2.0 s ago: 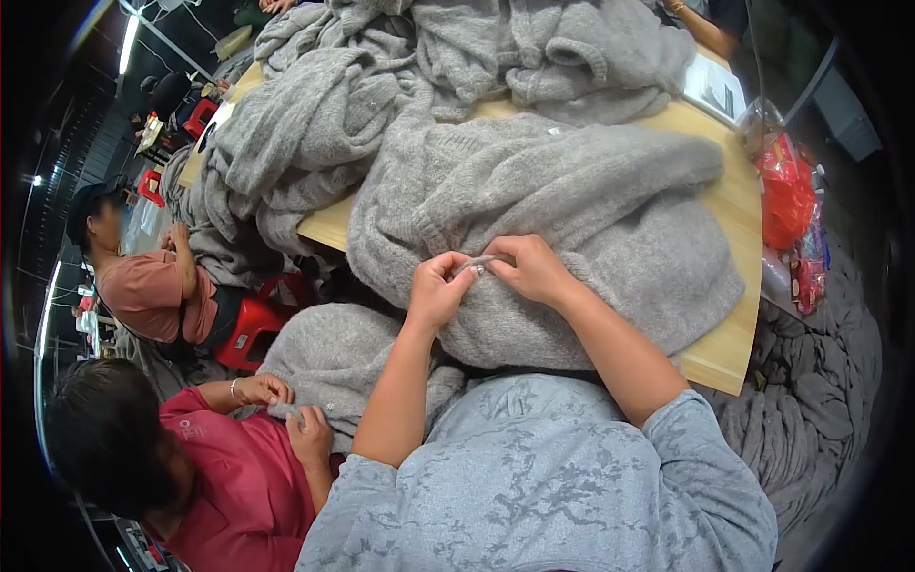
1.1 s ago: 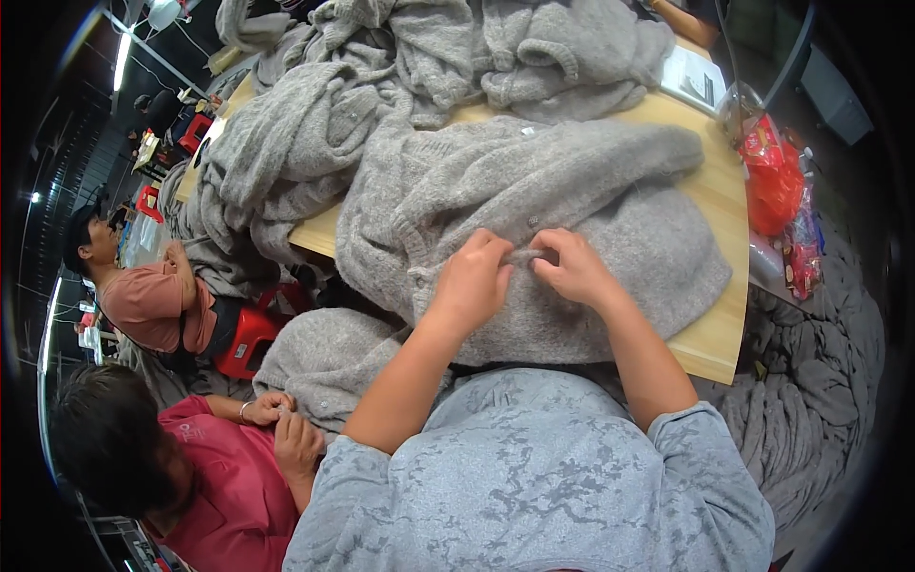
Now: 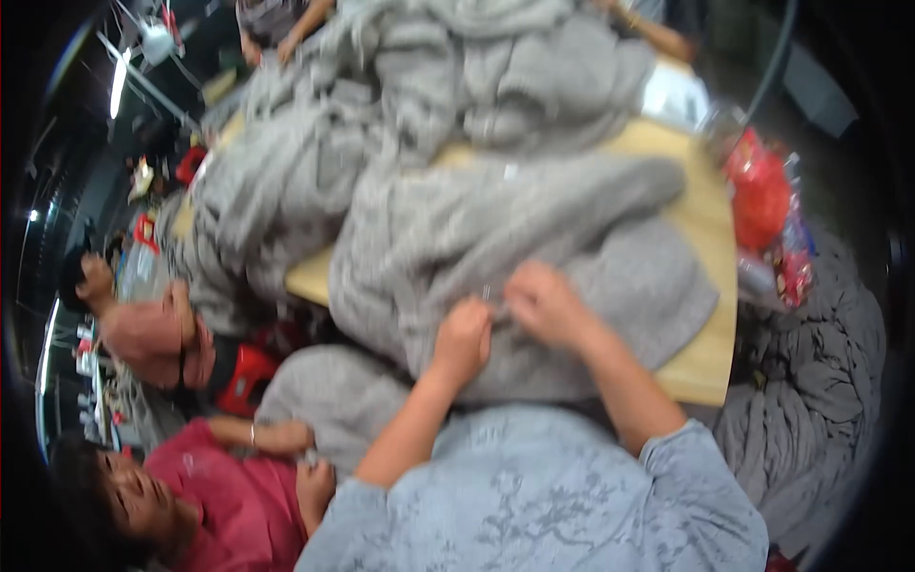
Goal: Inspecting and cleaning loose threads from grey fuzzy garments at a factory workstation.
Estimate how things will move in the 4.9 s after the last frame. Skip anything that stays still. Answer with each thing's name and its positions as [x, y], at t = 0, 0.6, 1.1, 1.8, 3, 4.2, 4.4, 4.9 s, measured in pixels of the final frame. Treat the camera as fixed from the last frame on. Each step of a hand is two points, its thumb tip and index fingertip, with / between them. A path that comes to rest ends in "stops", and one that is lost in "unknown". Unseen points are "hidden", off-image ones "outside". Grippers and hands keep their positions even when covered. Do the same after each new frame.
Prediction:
grey fuzzy buttoned cardigan: [518, 272] [526, 273] [533, 266] [536, 264] [537, 262] [543, 264] [528, 267] [527, 268]
left hand: [489, 322]/[492, 315] [471, 319]/[475, 307] [470, 315]/[475, 297] [471, 312]/[471, 301] [464, 308]/[468, 302] [463, 322]/[462, 317] [475, 324]/[471, 318] [481, 312]/[473, 312]
right hand: [512, 301]/[514, 297] [481, 302]/[482, 297] [478, 311]/[489, 302] [478, 313]/[485, 307] [477, 304]/[483, 298] [479, 316]/[480, 310] [485, 313]/[484, 306] [485, 304]/[484, 300]

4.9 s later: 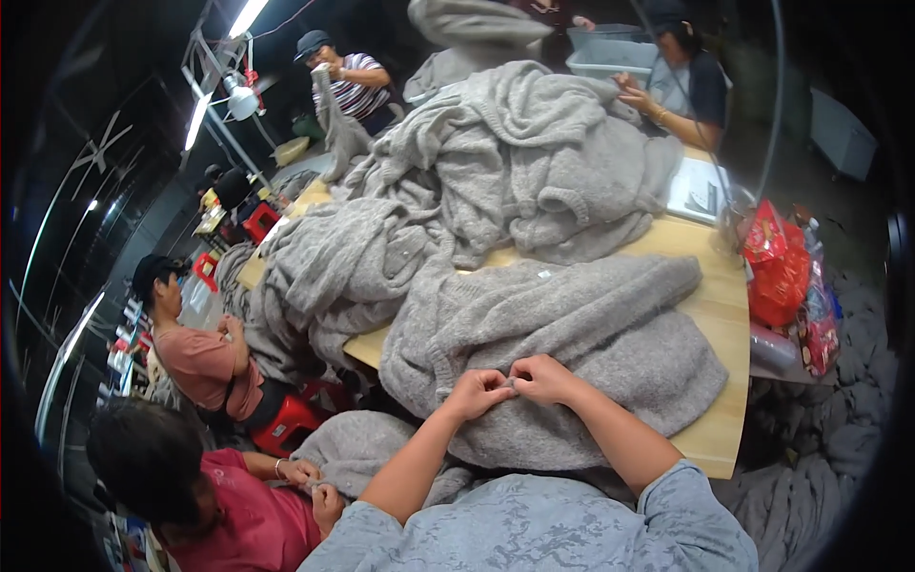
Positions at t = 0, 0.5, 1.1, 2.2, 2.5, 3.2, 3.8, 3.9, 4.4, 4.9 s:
grey fuzzy buttoned cardigan: [555, 357] [552, 369] [546, 361] [554, 361] [550, 367] [533, 364] stops
left hand: [512, 393]/[506, 392] [506, 386]/[507, 373] [543, 372]/[540, 372] [540, 388]/[542, 384] [540, 389]/[543, 382] [536, 384]/[541, 373] [544, 379]/[542, 373] [544, 380]/[543, 372] [543, 377]/[544, 373] [544, 384]/[542, 383]
right hand: [514, 386]/[514, 382] [568, 368]/[570, 371] [554, 376]/[559, 370] [561, 388]/[557, 380] [546, 359]/[544, 353] [547, 367]/[548, 374] [553, 376]/[552, 370] stops

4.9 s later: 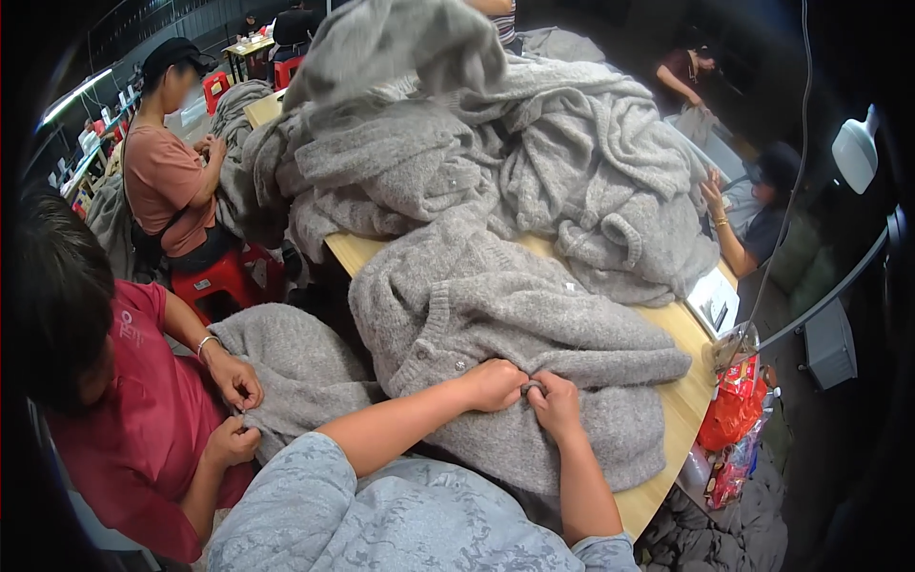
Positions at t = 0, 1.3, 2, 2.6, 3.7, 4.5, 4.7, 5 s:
grey fuzzy buttoned cardigan: [518, 357] [511, 384] [636, 436] hidden hidden hidden hidden hidden
grey fuzzy buttoned cardigan: hidden hidden [623, 407] [623, 407] [542, 397] [546, 377] [563, 381] [586, 381]
left hand: [517, 387]/[515, 385] [460, 398]/[463, 376] [458, 311]/[463, 290] [468, 329]/[473, 306] [452, 354]/[456, 321] [537, 146]/[530, 123] [603, 280]/[611, 245] [565, 410]/[587, 382]
right hand: [534, 387]/[533, 379] [496, 409]/[515, 351] [720, 442]/[718, 435] [700, 461]/[705, 451] [691, 433]/[702, 415] [713, 353]/[697, 344] [705, 358]/[718, 350] [593, 424]/[610, 390]

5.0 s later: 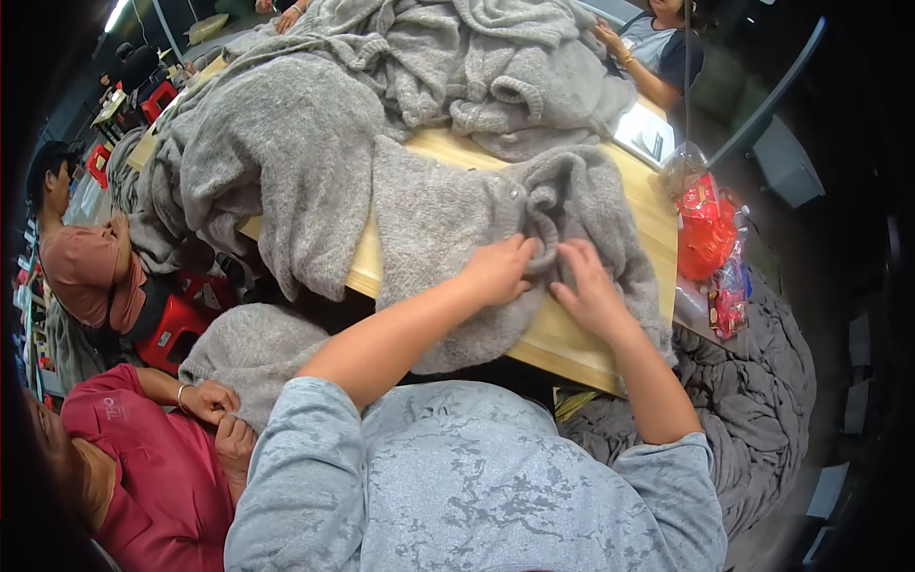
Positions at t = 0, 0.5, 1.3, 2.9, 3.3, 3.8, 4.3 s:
grey fuzzy buttoned cardigan: [508, 236] [542, 194] [609, 190] [442, 294] [421, 312] [412, 286] [516, 281]
left hand: [526, 284]/[536, 247] [405, 109]/[431, 97] outside [367, 288]/[373, 281] [388, 296]/[390, 298] [395, 296]/[403, 294] [387, 265]/[381, 249]
right hand: [559, 287]/[562, 246] [597, 248]/[598, 238] [718, 266]/[711, 229] [713, 270]/[716, 260] [414, 295]/[417, 267] [415, 296]/[432, 300] [426, 467]/[400, 438]

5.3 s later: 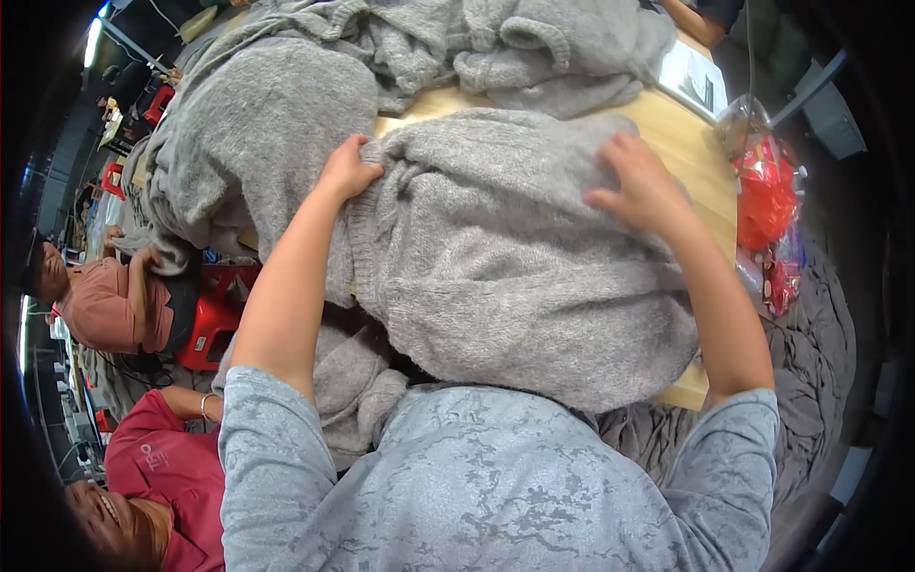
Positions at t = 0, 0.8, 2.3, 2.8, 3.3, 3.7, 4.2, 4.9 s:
grey fuzzy buttoned cardigan: [529, 257] [515, 273] [528, 263] [547, 257] [617, 336] [559, 326] [564, 306] [557, 315]
left hand: [375, 168]/[363, 144] [362, 294]/[365, 271] [403, 303]/[400, 290] [437, 327]/[435, 310] [444, 304]/[437, 298] [446, 304]/[438, 306] stops
right hand: [597, 184]/[606, 164] [682, 272]/[671, 249] [393, 252]/[397, 247] [448, 302]/[452, 308] [483, 289]/[484, 271] [457, 313]/[460, 300] [453, 303]/[455, 289] [466, 296]/[463, 281]

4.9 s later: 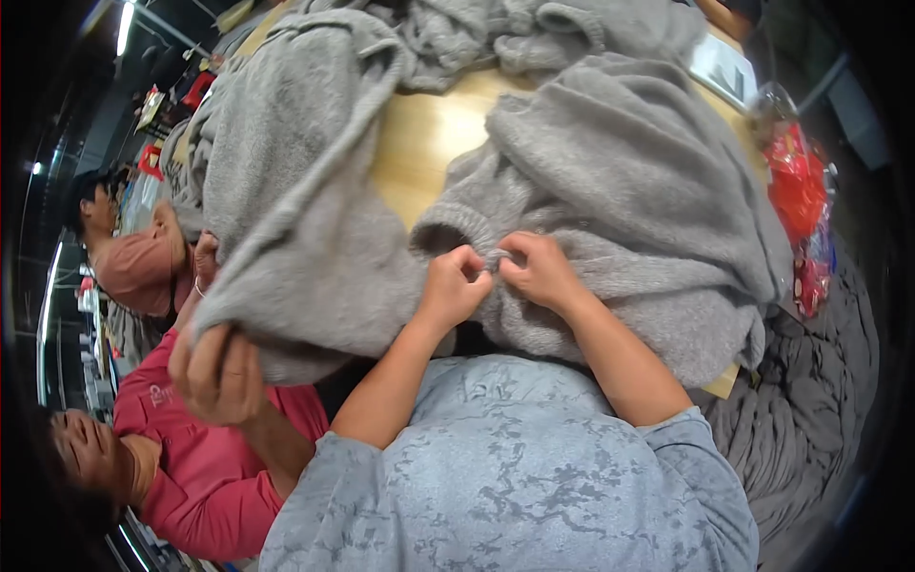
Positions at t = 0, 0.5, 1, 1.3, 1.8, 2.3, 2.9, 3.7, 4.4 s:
grey fuzzy buttoned cardigan: [593, 286] [590, 276] [573, 275] [557, 272] [566, 285] [570, 268] stops
left hand: [485, 272]/[477, 271] [486, 268]/[478, 256] [478, 236]/[466, 224] [443, 226]/[435, 205] [482, 255]/[489, 236] [506, 246]/[496, 253] [506, 238]/[503, 251] [497, 280]/[496, 269] [498, 263]/[500, 251]
right hand: [504, 262]/[502, 248] [502, 257]/[500, 258] [508, 239]/[510, 230] [533, 259]/[533, 243] [500, 274]/[503, 262] [500, 260]/[505, 249] [505, 259]/[511, 252] [512, 268]/[515, 264] [516, 245]/[521, 247]

